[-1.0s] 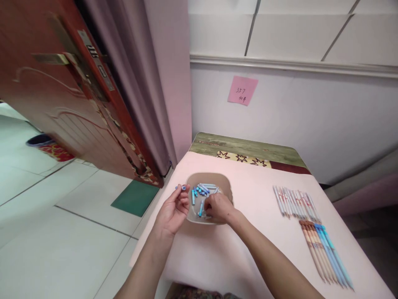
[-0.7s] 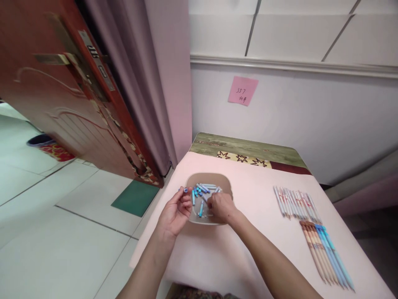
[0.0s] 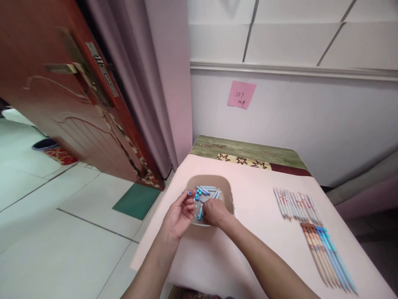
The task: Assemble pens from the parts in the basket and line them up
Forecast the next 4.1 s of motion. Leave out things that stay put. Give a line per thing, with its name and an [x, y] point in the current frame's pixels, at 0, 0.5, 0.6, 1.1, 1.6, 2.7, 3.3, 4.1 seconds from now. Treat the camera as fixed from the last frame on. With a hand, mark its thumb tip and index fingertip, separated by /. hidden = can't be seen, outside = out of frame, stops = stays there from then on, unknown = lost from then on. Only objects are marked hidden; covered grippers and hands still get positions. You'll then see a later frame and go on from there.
small lavender pen tip section: [190, 194] [205, 197] [208, 198] [209, 198] [184, 191] hidden hidden hidden
light blue pen barrel: hidden hidden hidden hidden [208, 204] [224, 196] [210, 195] [235, 212]
thin white ink refill: hidden hidden hidden hidden hidden hidden [236, 219] [280, 245]
left hand: [188, 192]/[189, 192] [203, 196]/[205, 197] [205, 196]/[207, 198] [206, 196]/[208, 199] [182, 191]/[184, 189] [216, 201]/[219, 198] [207, 194]/[210, 191] [236, 214]/[238, 210]
right hand: [206, 213]/[205, 213] [211, 197]/[211, 197] [212, 200]/[211, 201] [211, 199]/[212, 197] [215, 201]/[215, 201] [230, 201]/[229, 199] [243, 229]/[245, 229] [306, 271]/[303, 269]

